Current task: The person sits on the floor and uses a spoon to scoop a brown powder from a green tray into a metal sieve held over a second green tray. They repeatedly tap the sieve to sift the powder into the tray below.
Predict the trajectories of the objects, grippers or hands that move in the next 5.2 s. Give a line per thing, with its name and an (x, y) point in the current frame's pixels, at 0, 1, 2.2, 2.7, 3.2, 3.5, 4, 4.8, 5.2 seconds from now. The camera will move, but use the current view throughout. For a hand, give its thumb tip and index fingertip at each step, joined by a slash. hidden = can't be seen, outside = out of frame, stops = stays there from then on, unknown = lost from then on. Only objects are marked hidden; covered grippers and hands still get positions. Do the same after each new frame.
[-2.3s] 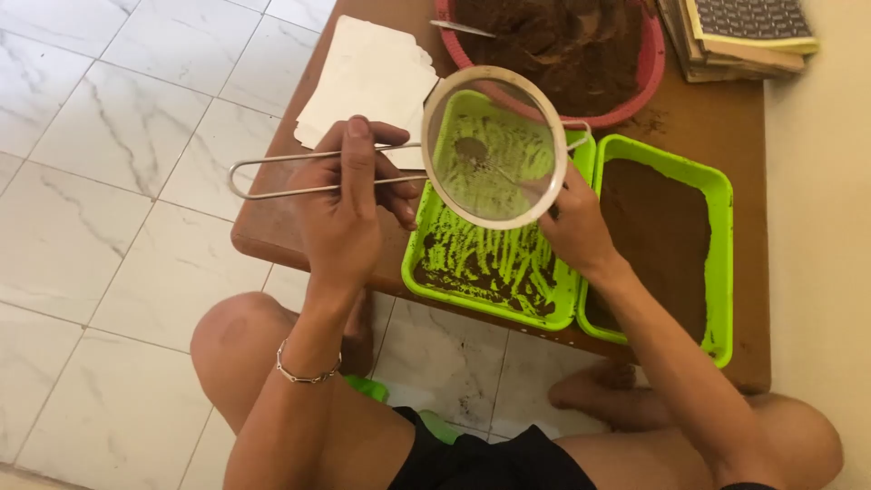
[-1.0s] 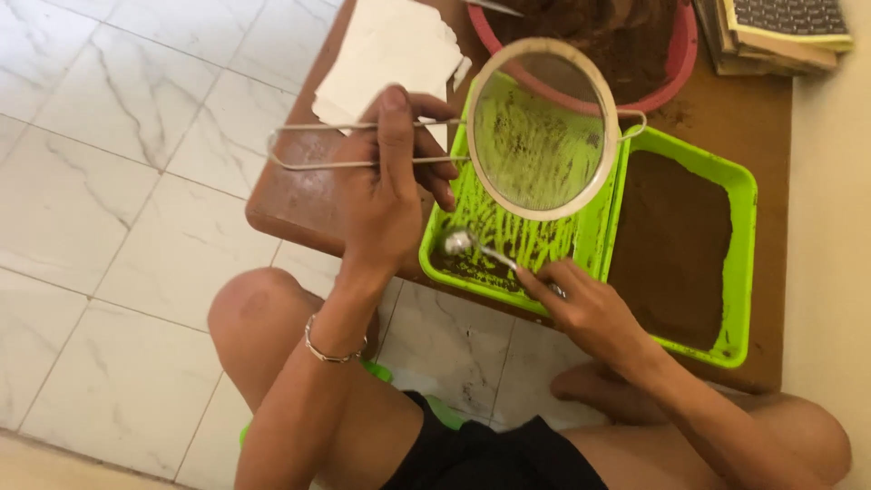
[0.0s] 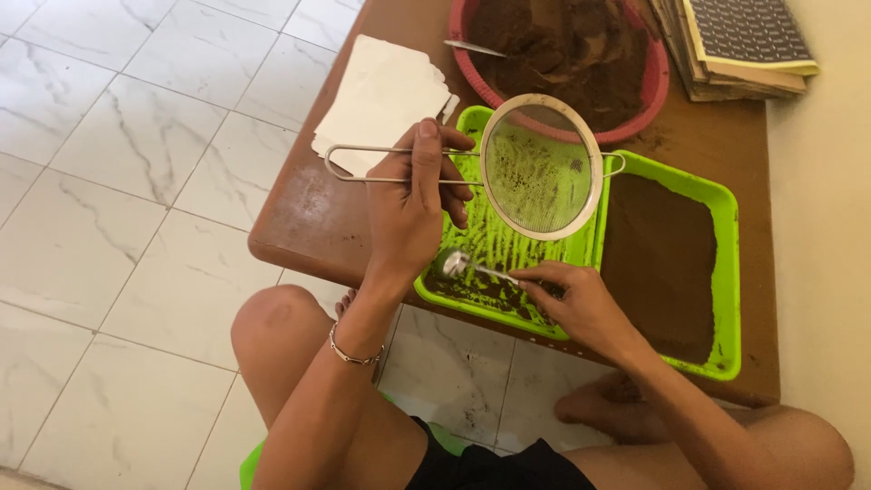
metal mesh sieve: (525, 167) (507, 153) (518, 156) (512, 157) stops
small metal spoon: (493, 274) (514, 258) (475, 259) (482, 254) (479, 255) (473, 259) (474, 258) (474, 267) (468, 265)
right hand: (526, 282)/(510, 270) (560, 267)/(543, 253) (519, 257)/(502, 255) (548, 266)/(516, 248) (539, 265)/(505, 250) (535, 269)/(500, 253) (530, 271)/(498, 254) (505, 284)/(495, 276) (499, 283)/(490, 268)

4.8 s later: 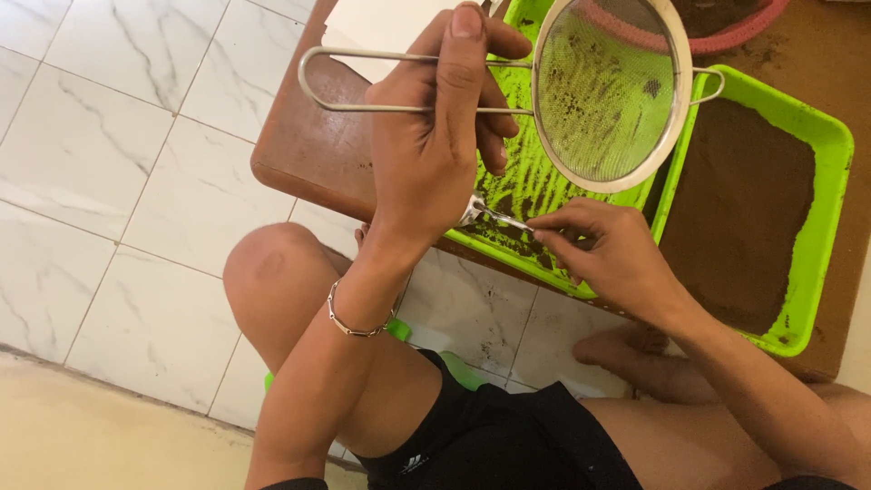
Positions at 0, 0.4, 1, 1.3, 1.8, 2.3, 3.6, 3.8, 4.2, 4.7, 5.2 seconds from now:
small metal spoon: (506, 220) (500, 218) (495, 219) (499, 216) (497, 214) (501, 211) (500, 217) (512, 214) (508, 201) (532, 186) (549, 222)
right hand: (542, 244)/(531, 232) (535, 240)/(526, 223) (534, 241)/(519, 218) (552, 244)/(524, 215) (535, 227)/(521, 207) (546, 226)/(525, 203) (523, 236)/(516, 221) (545, 232)/(537, 219) (534, 213)/(526, 201) (566, 197)/(563, 186) (588, 231)/(578, 226)

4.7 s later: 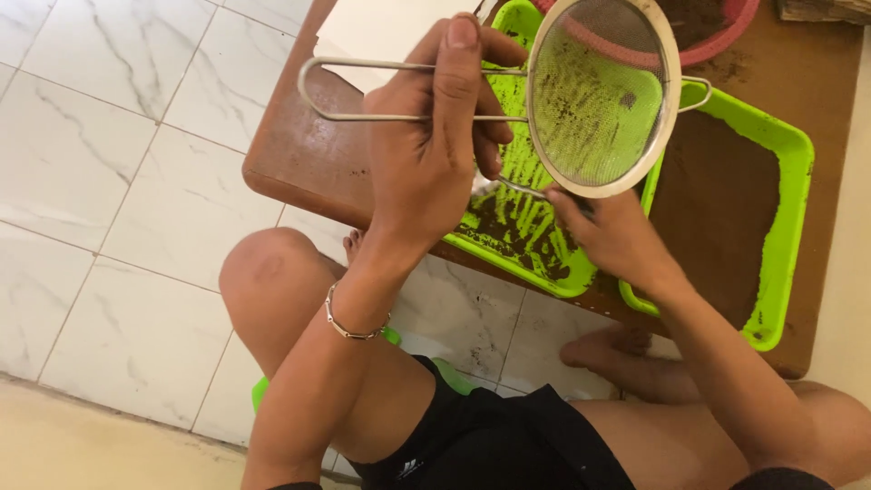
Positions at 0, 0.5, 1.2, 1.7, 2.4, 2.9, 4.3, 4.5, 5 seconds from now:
metal mesh sieve: (585, 93) (581, 87) (578, 85) (588, 92) (585, 94) (590, 101) (597, 111) (601, 109) (589, 104)
small metal spoon: (521, 189) (538, 224) (546, 193) (539, 197) (554, 216) (506, 212) (561, 238) (579, 244) (583, 238)
left hand: (459, 41)/(523, 60) (454, 40)/(525, 65) (458, 30)/(532, 56) (471, 38)/(539, 64) (469, 33)/(536, 58) (477, 45)/(540, 67) (497, 65)/(526, 83) (479, 63)/(514, 81) (465, 56)/(497, 79)
right hand: (554, 199)/(551, 188) (576, 233)/(566, 228) (581, 204)/(577, 204) (573, 205)/(570, 195) (612, 230)/(587, 210) (556, 216)/(533, 205) (613, 199)/(585, 185) (649, 222)/(599, 217) (663, 222)/(609, 207)

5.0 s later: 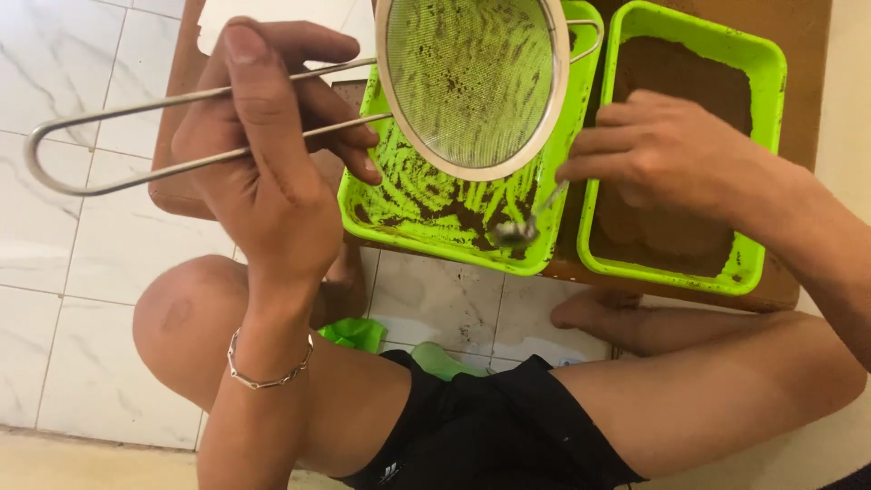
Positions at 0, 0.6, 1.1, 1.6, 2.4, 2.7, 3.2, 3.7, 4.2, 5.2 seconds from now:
metal mesh sieve: (452, 76) (439, 62) (433, 63) (432, 59) (440, 66) (441, 71) (445, 71) (473, 57) (464, 58) (470, 49)
small metal spoon: (543, 206) (546, 193) (529, 219) (537, 214) (535, 227) (544, 235) (547, 217) (525, 245) (517, 242) (524, 206)
left hand: (236, 53)/(339, 61) (214, 43)/(317, 43) (216, 45)/(325, 39) (210, 52)/(314, 45) (228, 46)/(327, 37) (238, 48)/(342, 52) (232, 42)/(342, 49) (249, 34)/(347, 41) (253, 35)/(346, 48) (254, 25)/(354, 37)
right hand: (629, 175)/(566, 168) (582, 162)/(549, 162) (578, 173)/(531, 180) (588, 176)/(548, 166) (578, 202)/(578, 193) (606, 231)/(583, 206) (611, 212)/(574, 182) (602, 256)/(553, 225) (579, 265)/(547, 235) (579, 217)/(563, 200)

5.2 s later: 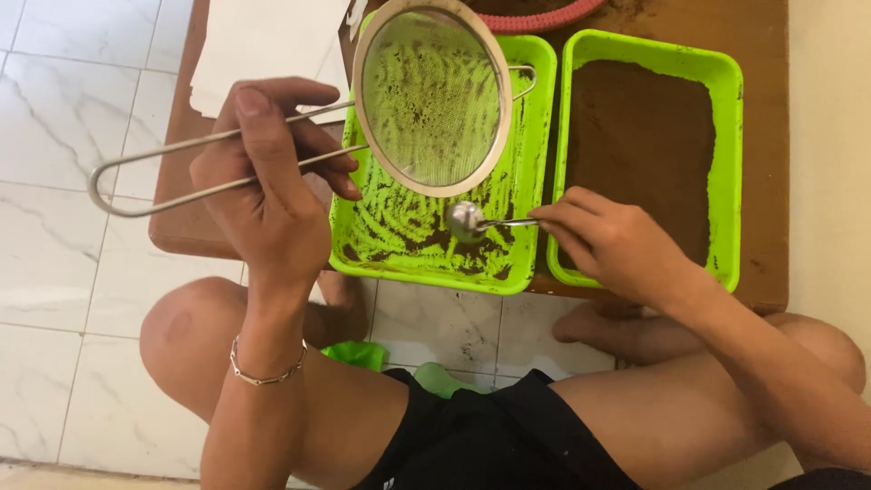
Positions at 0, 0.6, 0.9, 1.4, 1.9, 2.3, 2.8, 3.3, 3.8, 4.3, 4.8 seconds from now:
small metal spoon: (504, 223) (486, 242) (499, 264) (507, 245) (488, 254) (487, 254) (490, 258) (497, 257) (511, 238) (511, 243) (521, 230)
left hand: (248, 102)/(328, 99) (274, 97)/(338, 107) (279, 101)/(343, 113) (278, 97)/(348, 103) (280, 99)/(346, 108) (282, 99)/(347, 108) (290, 103)/(352, 111) (291, 101)/(352, 114) (288, 102)/(351, 111) (283, 103)/(348, 110) (276, 106)/(347, 111)
right hand: (554, 230)/(538, 215) (523, 254)/(513, 241) (548, 273)/(531, 262) (581, 247)/(534, 229) (547, 260)/(522, 239) (543, 259)/(520, 238) (543, 261)/(522, 242) (537, 261)/(525, 250) (547, 232)/(529, 226) (553, 235)/(532, 234) (563, 227)/(542, 221)

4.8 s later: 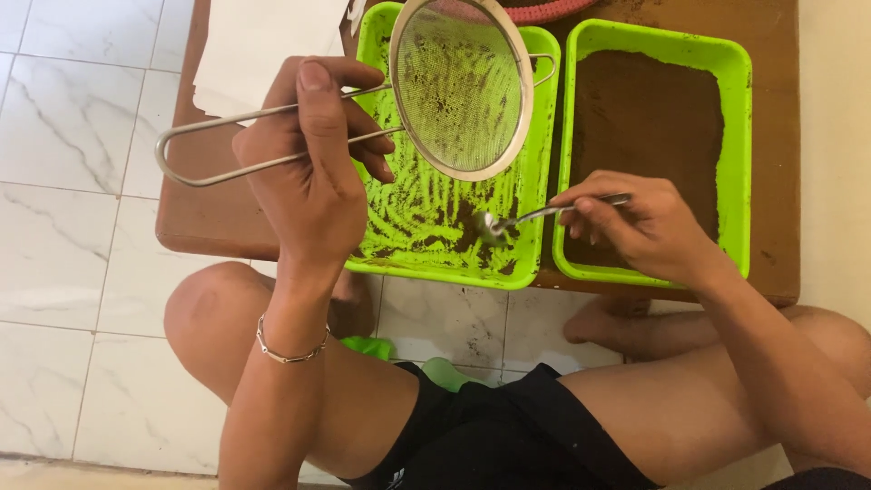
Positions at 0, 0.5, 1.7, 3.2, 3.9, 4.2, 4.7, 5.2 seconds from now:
metal mesh sieve: (445, 88) (446, 89) (429, 61) (410, 65) (412, 73) (421, 76) (388, 69) (355, 69)
small metal spoon: (536, 214) (510, 228) (490, 225) (508, 192) (541, 187) (503, 192) (514, 192) (528, 188)
left hand: (311, 75)/(375, 85) (300, 78)/(371, 83) (274, 61)/(350, 67) (256, 61)/(330, 65) (272, 67)/(336, 72) (298, 60)/(360, 70) (247, 59)/(318, 66) (227, 62)/(310, 65)
right hand: (580, 210)/(557, 205) (554, 218)/(528, 216) (535, 224)/(513, 215) (558, 188)/(533, 181) (594, 175)/(569, 175) (556, 191)/(530, 179) (569, 190)/(544, 180) (580, 178)/(561, 175)

